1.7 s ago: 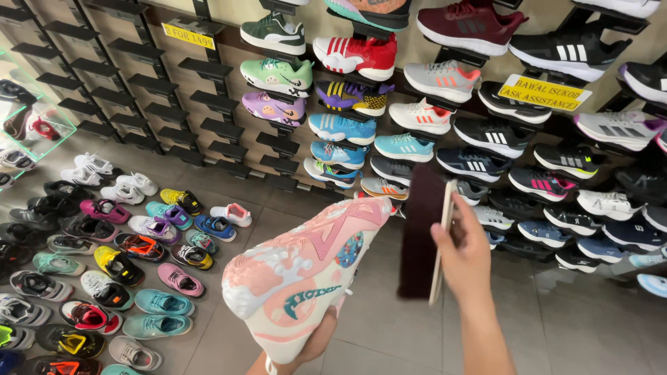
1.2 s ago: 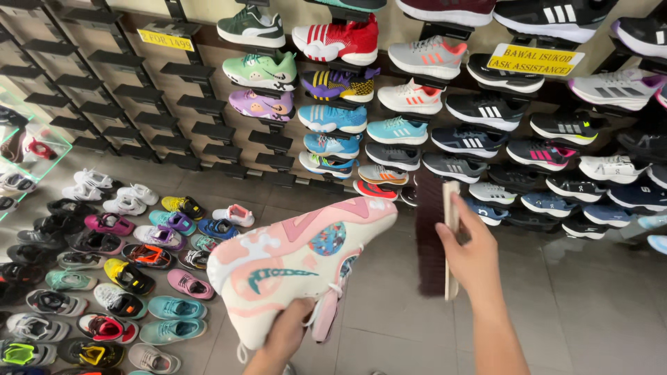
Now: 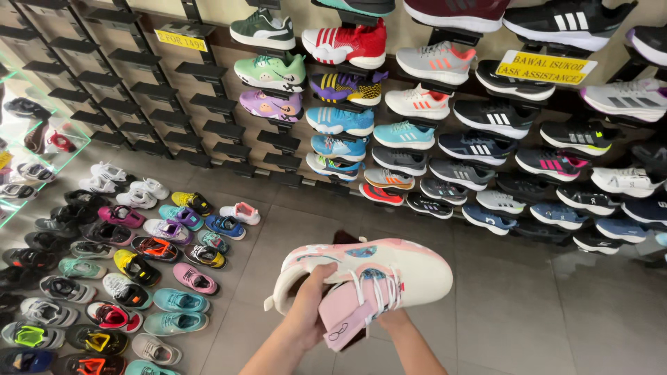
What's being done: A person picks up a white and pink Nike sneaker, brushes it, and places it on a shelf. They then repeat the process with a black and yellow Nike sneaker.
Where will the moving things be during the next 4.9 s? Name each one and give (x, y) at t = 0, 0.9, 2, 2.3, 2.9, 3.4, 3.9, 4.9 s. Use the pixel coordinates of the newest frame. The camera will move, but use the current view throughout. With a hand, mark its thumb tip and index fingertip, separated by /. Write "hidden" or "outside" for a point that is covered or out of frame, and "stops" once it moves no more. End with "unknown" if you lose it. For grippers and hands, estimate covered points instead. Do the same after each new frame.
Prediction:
white and pink Nike sneaker: (363, 281) (352, 256) (330, 239) (318, 248) (270, 231) (239, 233) (214, 227) (235, 232)
hand brush with dark bristles: (349, 286) (374, 326) (317, 335) (375, 214) (268, 228) (287, 188) (203, 263) (300, 187)
left hand: (335, 270)/(356, 276) (315, 307)/(306, 291) (296, 250)/(303, 255) (283, 255)/(288, 261) (239, 241)/(254, 243) (209, 248)/(226, 246) (184, 245)/(200, 247) (203, 235)/(213, 243)
right hand: (387, 273)/(372, 257) (366, 290)/(361, 268) (354, 335)/(336, 330) (372, 221)/(373, 191) (303, 251)/(289, 228) (284, 189)/(278, 166) (234, 268)/(219, 259) (307, 179)/(317, 151)

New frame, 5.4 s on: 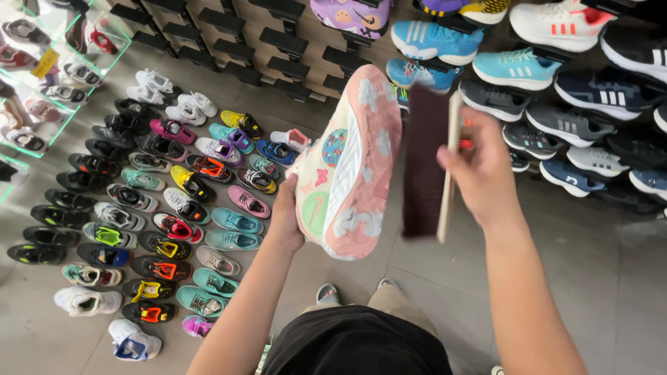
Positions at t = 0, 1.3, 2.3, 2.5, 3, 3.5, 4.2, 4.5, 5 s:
white and pink Nike sneaker: (349, 167) (332, 143) (348, 161) (312, 145) (292, 184) (268, 195) (305, 163) (314, 153) (328, 201)
hand brush with dark bristles: (430, 165) (405, 232) (424, 144) (413, 225) (365, 212) (358, 150) (367, 177) (416, 160) (409, 234)
left hand: (297, 172)/(322, 179) (346, 191)/(348, 197) (351, 189)/(371, 190) (337, 195)/(358, 196) (297, 218)/(320, 220) (276, 233)/(304, 234) (261, 182)/(295, 177) (275, 184)/(296, 186) (284, 184)/(296, 201)
right hand: (437, 162)/(454, 124) (413, 220)/(420, 186) (429, 134)/(445, 100) (409, 210)/(412, 165) (365, 194)/(371, 161) (363, 161)/(374, 120) (370, 187)/(365, 145) (415, 166)/(411, 125) (412, 240)/(398, 205)

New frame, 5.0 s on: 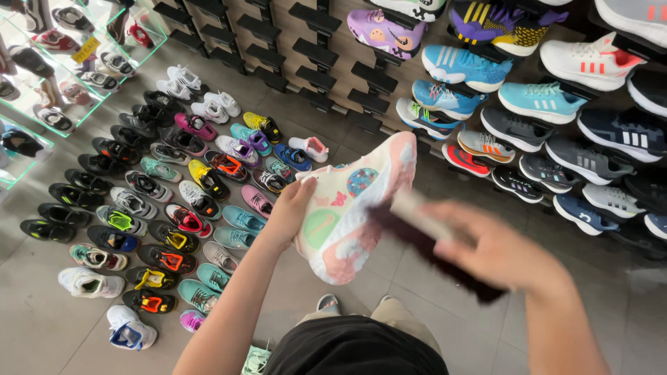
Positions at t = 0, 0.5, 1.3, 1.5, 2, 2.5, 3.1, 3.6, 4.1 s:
white and pink Nike sneaker: (354, 206) (353, 196) (350, 190) (378, 194) (458, 228) (513, 267) (522, 294) (539, 251) (549, 235)
hand brush with dark bristles: (436, 245) (380, 294) (417, 271) (424, 287) (443, 323) (534, 348) outside (640, 348) (620, 358)
left hand: (315, 185)/(323, 203) (319, 181)/(324, 196) (329, 202)/(331, 195) (365, 211)/(363, 192) (458, 243)/(458, 235) (529, 272)/(508, 276) (458, 288)/(433, 226) (499, 263)/(453, 220) (491, 246)/(458, 227)
right hand: (439, 251)/(427, 216) (409, 306)/(389, 282) (422, 283)/(419, 240) (416, 306)/(412, 268) (445, 349)/(449, 275) (504, 360)/(503, 298) (647, 372)/(655, 320) outside/(637, 279) (649, 311)/(620, 280)

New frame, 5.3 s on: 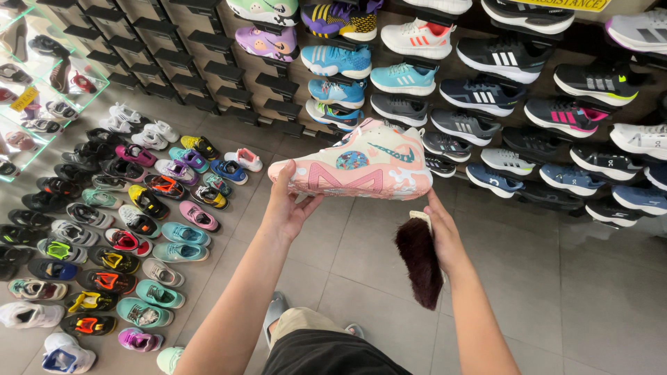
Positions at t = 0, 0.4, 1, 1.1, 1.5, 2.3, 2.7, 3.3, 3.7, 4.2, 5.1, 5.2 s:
white and pink Nike sneaker: (354, 167) (345, 166) (301, 164) (299, 162) (278, 120) (282, 151) (282, 136) (291, 97) (290, 88) (288, 83) (283, 82) (283, 81)
hand brush with dark bristles: (419, 258) (411, 258) (374, 235) (369, 231) (322, 181) (312, 182) (308, 177) (306, 144) (302, 128) (305, 124) (301, 118) (301, 119)
left hand: (292, 164)/(287, 176) (284, 164)/(279, 178) (245, 155)/(241, 159) (245, 148)/(244, 149) (235, 98)/(230, 94) (255, 145)/(250, 145) (251, 124)/(249, 118) (263, 79)/(260, 78) (269, 76)/(261, 77) (271, 79)/(265, 76) (267, 82)/(252, 77) (267, 83)/(251, 78)
right hand: (429, 215)/(429, 194) (420, 215)/(418, 196) (367, 189)/(357, 203) (356, 188)/(349, 213) (315, 156)/(315, 160) (307, 165)/(308, 165) (310, 158)/(311, 156) (309, 123)/(317, 116) (302, 108)/(310, 98) (310, 103)/(320, 93) (305, 98)/(315, 86) (305, 98)/(317, 87)

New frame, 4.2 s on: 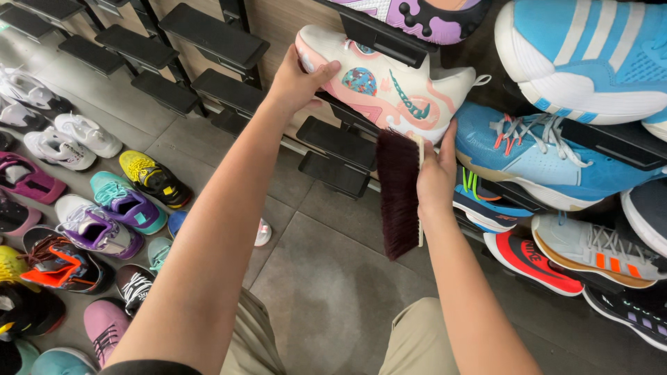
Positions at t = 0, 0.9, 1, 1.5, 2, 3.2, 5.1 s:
white and pink Nike sneaker: (384, 83) (366, 78) (365, 73) (364, 75) (367, 75) hidden hidden
hand brush with dark bristles: (400, 194) (390, 175) (386, 176) (384, 172) (389, 179) (367, 262) outside
left hand: (344, 64)/(319, 53) (326, 72)/(282, 49) (323, 72)/(281, 50) (320, 73)/(284, 61) (315, 77)/(281, 73) outside outside
right hand: (429, 147)/(456, 124) (414, 130)/(446, 102) (412, 127)/(447, 105) (406, 123)/(444, 103) (412, 129)/(448, 110) (341, 252)/(351, 260) outside

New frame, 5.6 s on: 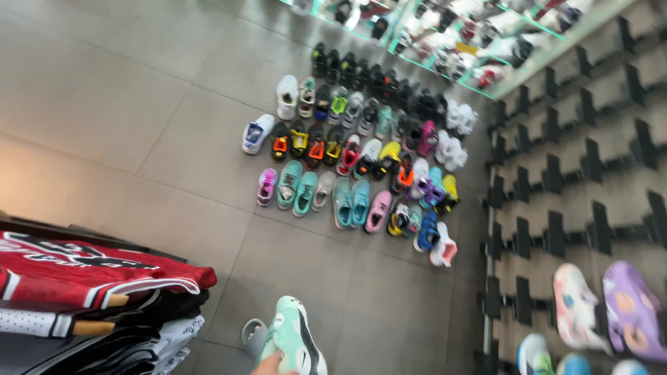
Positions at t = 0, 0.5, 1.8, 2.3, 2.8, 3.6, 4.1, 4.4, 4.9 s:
mint green Nike sneaker with black and white sole: (293, 337) (323, 373) outside outside outside outside outside outside outside
left hand: outside/(299, 347) outside/(310, 369) outside outside outside outside outside outside outside

